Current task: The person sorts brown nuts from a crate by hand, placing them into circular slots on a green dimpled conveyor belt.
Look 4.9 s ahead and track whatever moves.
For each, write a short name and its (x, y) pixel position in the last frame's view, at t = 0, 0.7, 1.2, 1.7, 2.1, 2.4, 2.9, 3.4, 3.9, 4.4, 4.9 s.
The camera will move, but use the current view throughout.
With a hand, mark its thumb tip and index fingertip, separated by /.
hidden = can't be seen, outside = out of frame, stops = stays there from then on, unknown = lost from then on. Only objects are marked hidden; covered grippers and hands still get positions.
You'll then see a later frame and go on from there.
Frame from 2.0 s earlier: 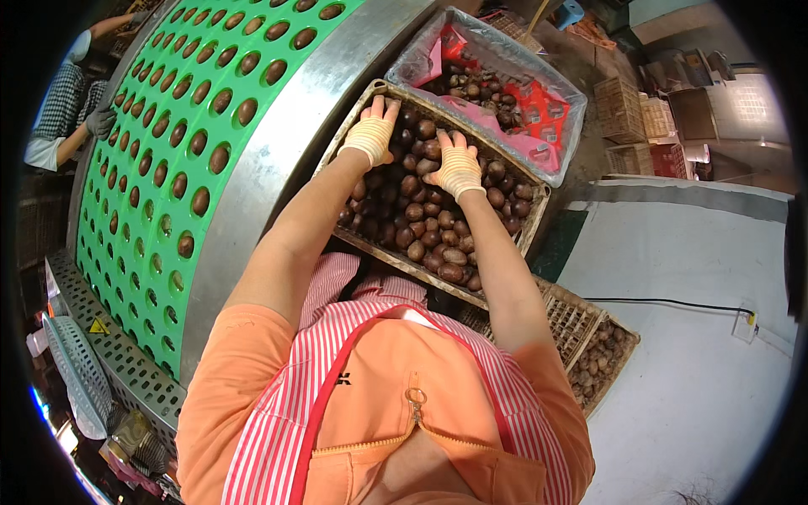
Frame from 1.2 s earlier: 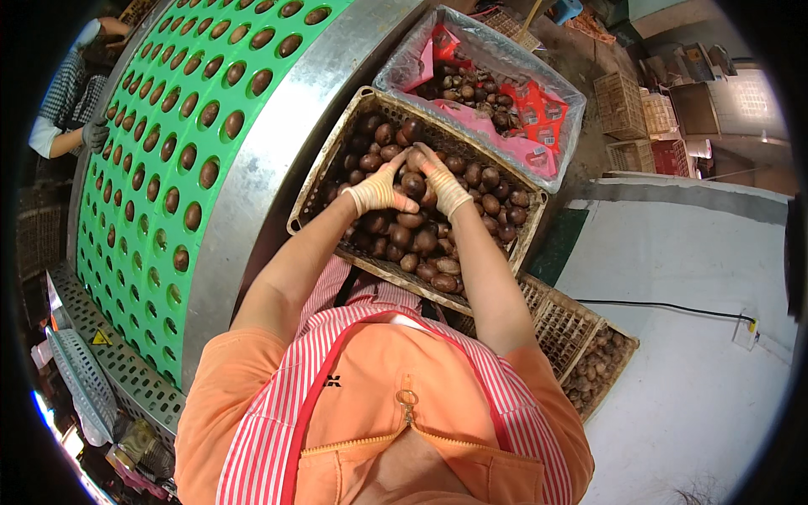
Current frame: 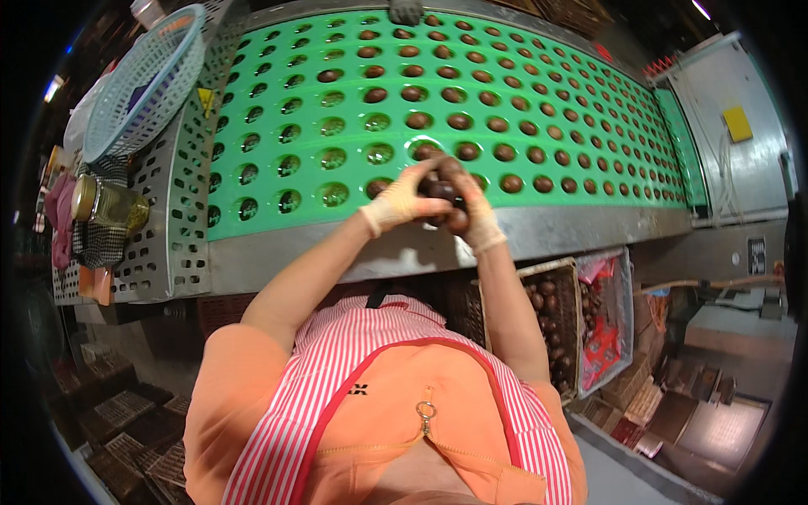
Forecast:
handful of brown nuts: (443, 197) (311, 154) hidden hidden hidden hidden hidden hidden hidden hidden hidden
left hand: (450, 211)/(451, 162) (299, 158)/(295, 139) (359, 105)/(354, 91) (329, 188)/(335, 161) (324, 193)/(312, 161) (283, 206)/(285, 196) (383, 159)/(385, 149) (321, 194)/(325, 181) (495, 336)/(515, 311) (486, 340)/(506, 317) (482, 341)/(499, 325)
right hand: (457, 173)/(441, 161) (345, 122)/(334, 112) (392, 132)/(391, 111) (439, 213)/(445, 196) (439, 209)/(444, 195) (433, 208)/(439, 196) (437, 210)/(441, 199) (506, 327)/(514, 321) (488, 352)/(506, 336) (485, 349)/(500, 335) (483, 347)/(496, 335)

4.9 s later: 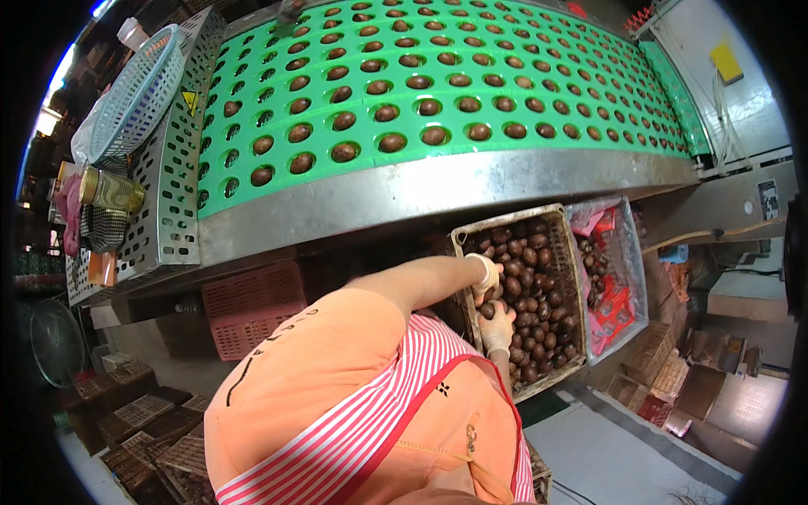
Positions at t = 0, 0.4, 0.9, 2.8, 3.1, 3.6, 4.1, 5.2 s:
handful of brown nuts: (494, 288) (474, 218) (248, 180) hidden hidden hidden hidden hidden
handful of brown nuts: (490, 309) (519, 325) (395, 123) hidden hidden hidden hidden hidden
left hand: (473, 306)/(493, 291) (477, 245)/(477, 236) (257, 189)/(250, 178) (241, 138)/(234, 126) (258, 153)/(240, 137) (284, 199)/(262, 173) (282, 204)/(269, 194) (284, 202)/(271, 195)
right hand: (476, 315)/(490, 301) (525, 308)/(526, 298) (381, 142)/(384, 118) (420, 181)/(433, 158) (410, 184)/(421, 163) (523, 236)/(543, 227) (486, 276)/(500, 269) (492, 275)/(496, 269)

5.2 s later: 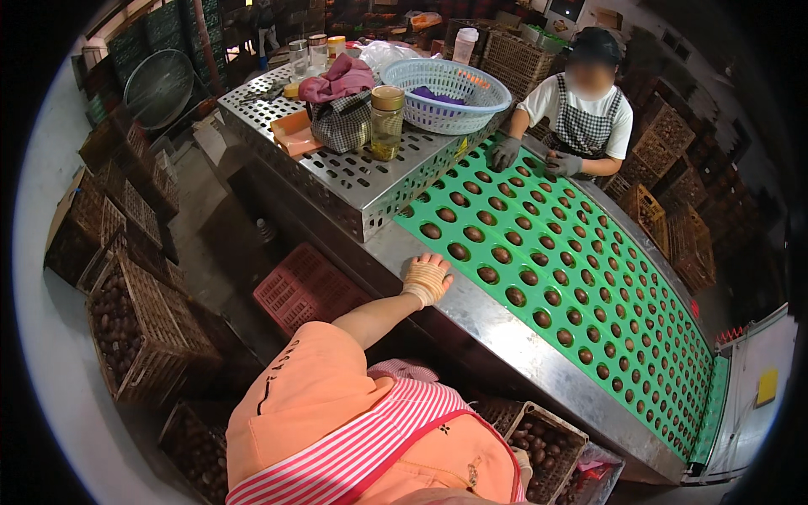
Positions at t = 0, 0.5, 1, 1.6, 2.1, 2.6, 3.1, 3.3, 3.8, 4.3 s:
handful of brown nuts: hidden hidden hidden hidden hidden hidden (546, 432) (552, 331) (551, 291) hidden
handful of brown nuts: hidden hidden hidden hidden (475, 469) (476, 483) (548, 472) (590, 380) (588, 293) (575, 299)
left hand: (448, 279)/(444, 266) (447, 289)/(446, 276) (530, 359)/(534, 356) (500, 445)/(515, 458) (503, 443)/(509, 431) (478, 442)/(491, 448) (544, 441)/(543, 443) (558, 342)/(555, 338) (556, 281)/(559, 268) (552, 284)/(560, 281)
right hand: (496, 450)/(501, 448) (497, 455)/(499, 448) (486, 470)/(486, 473) (476, 470)/(476, 470) (474, 463)/(473, 459) (483, 480)/(480, 471) (567, 477)/(562, 460) (596, 375)/(593, 370) (572, 297)/(583, 292) (575, 290)/(584, 291)

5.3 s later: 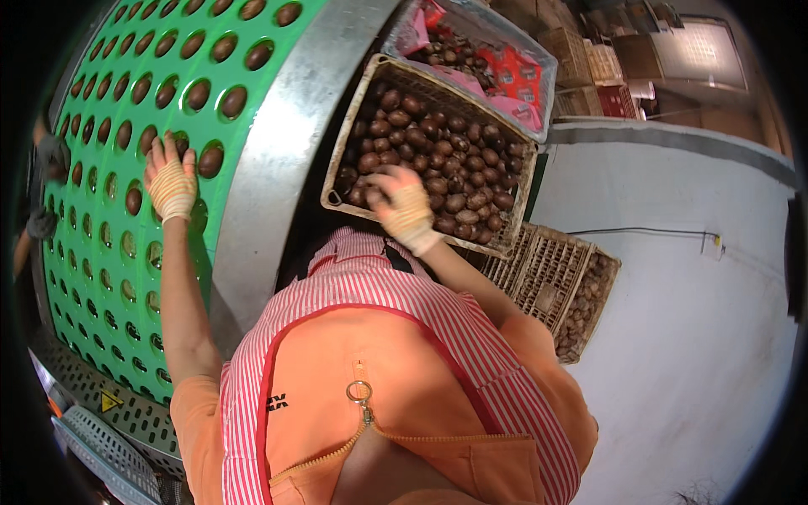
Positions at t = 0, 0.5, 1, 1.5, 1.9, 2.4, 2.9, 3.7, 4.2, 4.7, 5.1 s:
handful of brown nuts: hidden hidden hidden hidden (400, 147) (148, 281) (137, 284) (135, 287) hidden hidden hidden
handful of brown nuts: hidden hidden (425, 186) (403, 189) (402, 170) (326, 144) (129, 232) (105, 187) hidden hidden hidden
left hand: (188, 151)/(168, 132) (407, 208)/(396, 183) (394, 215)/(383, 195) (388, 184)/(376, 157) (415, 170)/(402, 143) (156, 275)/(150, 267) (143, 279)/(129, 276) (135, 284)/(128, 281) (212, 216)/(192, 197) (163, 244)/(159, 231) (300, 204)/(287, 176)
right hand: (373, 197)/(371, 180) (438, 211)/(448, 172) (423, 205)/(417, 178) (398, 198)/(389, 185) (390, 170)/(387, 163) (308, 144)/(305, 126) (137, 233)/(130, 232) (120, 204)/(103, 199) (280, 141)/(280, 126) (473, 199)/(477, 188) (468, 231)/(482, 205)

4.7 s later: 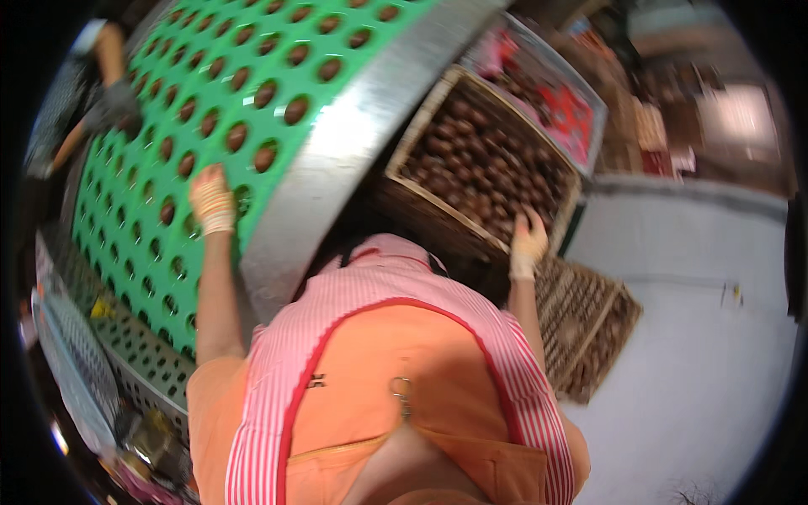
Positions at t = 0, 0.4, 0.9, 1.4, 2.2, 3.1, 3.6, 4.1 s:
handful of brown nuts: hidden hidden hidden hidden hidden (474, 161) (180, 282) (167, 236)
handful of brown nuts: hidden hidden hidden (469, 215) (467, 196) (504, 209) (294, 117) (160, 187)
left hand: (219, 179)/(219, 166) (372, 172)/(367, 145) (453, 213)/(452, 187) (443, 217)/(430, 197) (440, 193)/(436, 187) (486, 179)/(478, 159) (164, 273)/(166, 267) (164, 230)/(158, 231)
right hand: (521, 214)/(525, 207) (508, 248)/(525, 228) (490, 238)/(499, 212) (469, 230)/(466, 207) (463, 207)/(464, 191) (507, 194)/(495, 196) (288, 140)/(284, 112) (174, 189)/(156, 195)

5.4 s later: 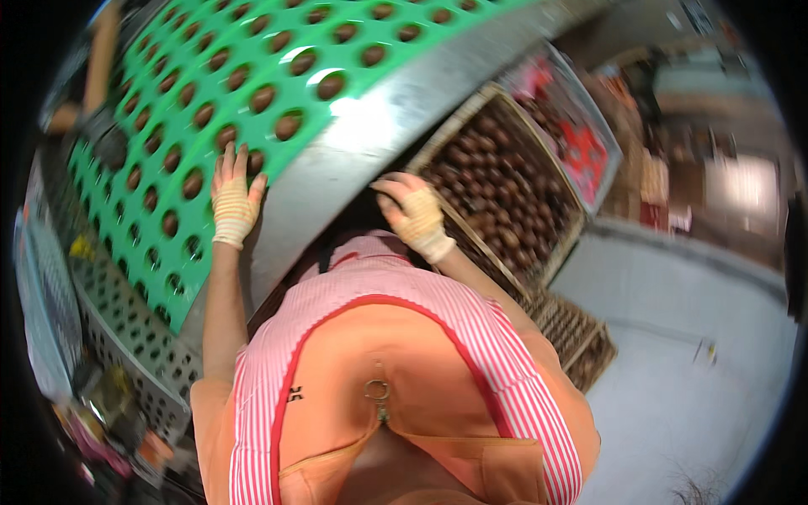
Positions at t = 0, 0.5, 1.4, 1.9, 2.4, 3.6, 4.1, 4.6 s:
handful of brown nuts: hidden hidden hidden (472, 146) (277, 192) (139, 230) (152, 218) hidden
handful of brown nuts: hidden hidden (504, 228) (514, 229) (510, 195) (171, 181) (137, 194) hidden
left hand: (259, 176)/(243, 146) (421, 170)/(426, 142) (456, 157)/(444, 138) (466, 176)/(471, 156) (281, 201)/(287, 161) (139, 221)/(134, 216) (154, 215)/(144, 212) (194, 270)/(185, 262)
right hand: (383, 201)/(379, 189) (502, 251)/(520, 231) (488, 243)/(502, 221) (500, 234)/(509, 226) (520, 173)/(505, 165) (153, 178)/(155, 174) (140, 199)/(125, 197) (278, 191)/(256, 185)

